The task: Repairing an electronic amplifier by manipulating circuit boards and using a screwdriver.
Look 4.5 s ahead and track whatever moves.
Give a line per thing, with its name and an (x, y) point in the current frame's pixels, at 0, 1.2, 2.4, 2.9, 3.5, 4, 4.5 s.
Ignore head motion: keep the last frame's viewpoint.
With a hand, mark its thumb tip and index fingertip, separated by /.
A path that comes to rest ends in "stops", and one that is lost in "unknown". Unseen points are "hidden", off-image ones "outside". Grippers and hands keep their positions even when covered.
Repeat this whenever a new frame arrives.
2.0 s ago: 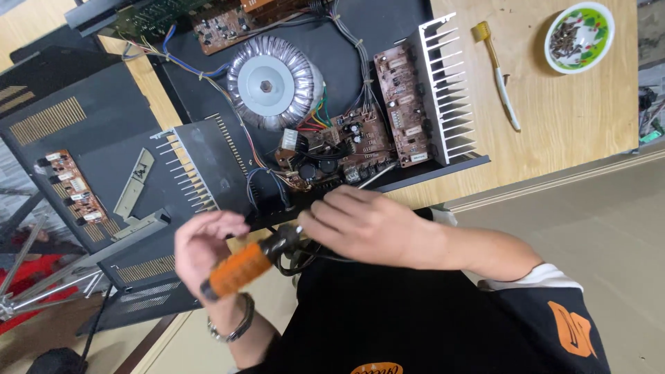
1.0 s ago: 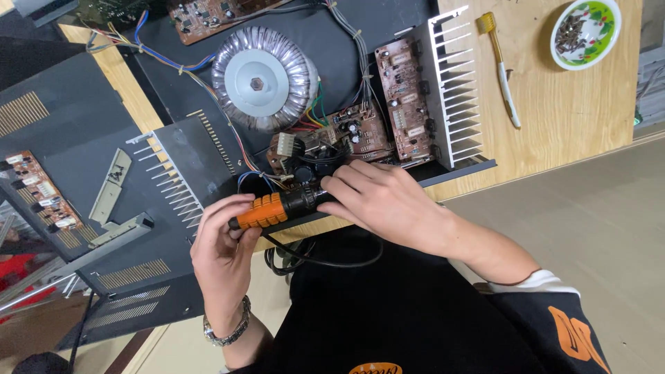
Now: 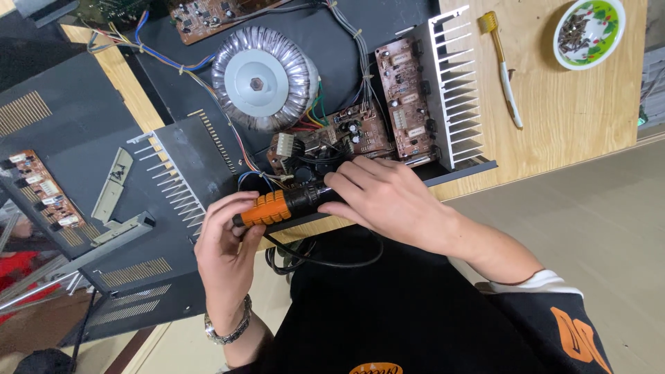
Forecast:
right hand: (318, 208)/(335, 185) (322, 196)/(341, 192) (321, 196)/(350, 192) (318, 197)/(348, 189) stops

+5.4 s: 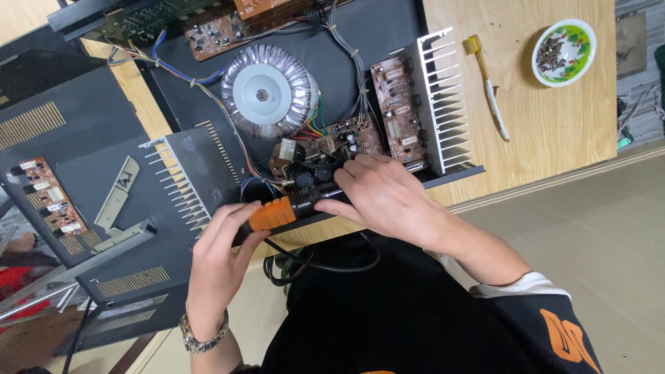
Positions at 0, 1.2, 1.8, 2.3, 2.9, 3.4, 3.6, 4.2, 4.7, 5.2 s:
orange and black screwdriver: (290, 209) (286, 207) (279, 220) (281, 220) (283, 208) stops
left hand: (264, 230)/(259, 206) (268, 237)/(249, 192) (257, 242)/(255, 230) (271, 241)/(261, 225) (253, 219)/(256, 206) (252, 218)/(254, 210) (251, 217)/(254, 211) (248, 211)/(255, 211) (271, 228)/(254, 203) (269, 233)/(252, 194)
right hand: (316, 208)/(351, 190) (318, 204)/(353, 192) (287, 223)/(299, 196) (290, 233)/(293, 205) (284, 224)/(275, 191) (286, 224)/(273, 189) (285, 223)/(274, 189) (285, 219)/(280, 187) (282, 222)/(282, 189) (283, 226)/(284, 189)

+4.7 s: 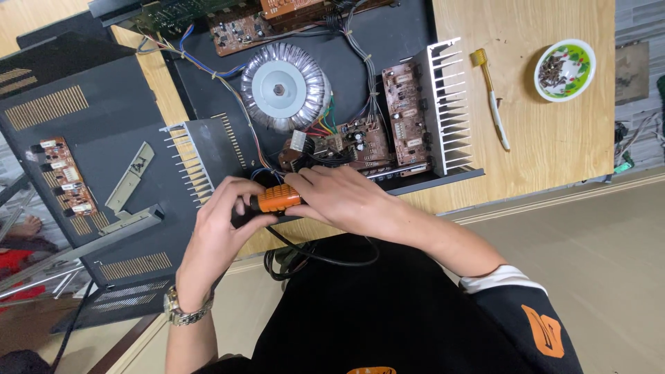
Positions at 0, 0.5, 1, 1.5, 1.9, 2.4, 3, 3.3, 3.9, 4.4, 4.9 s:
right hand: (287, 212)/(289, 182) (288, 216)/(291, 182) (287, 215)/(294, 185) (288, 219)/(296, 184) (288, 219)/(297, 184) (288, 218)/(301, 187) (288, 219)/(302, 187) (286, 226)/(299, 194) (288, 221)/(301, 189) (288, 221)/(304, 190) (294, 225)/(307, 190)

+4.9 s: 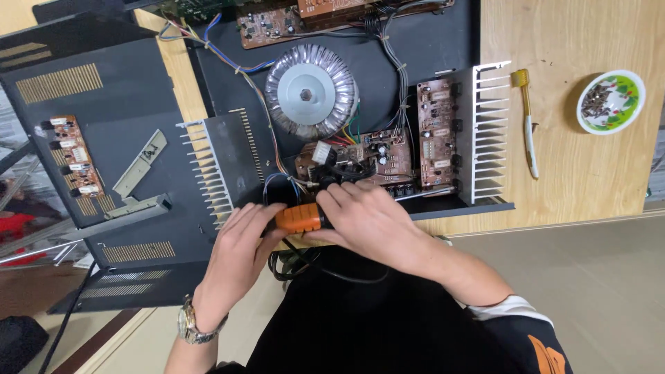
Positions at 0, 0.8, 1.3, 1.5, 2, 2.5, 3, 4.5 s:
right hand: (308, 241)/(325, 204) (303, 228)/(323, 191) (303, 234)/(332, 202) (302, 231)/(334, 202) (307, 235)/(329, 197) (307, 236)/(329, 197) (302, 232)/(338, 202) (309, 226)/(327, 195)

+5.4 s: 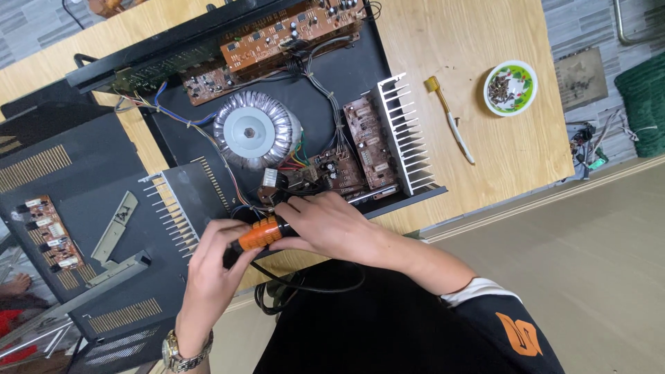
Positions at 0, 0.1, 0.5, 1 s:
left hand: (260, 249)/(246, 232) (261, 254)/(242, 219) (260, 259)/(241, 220) (244, 244)/(243, 226)

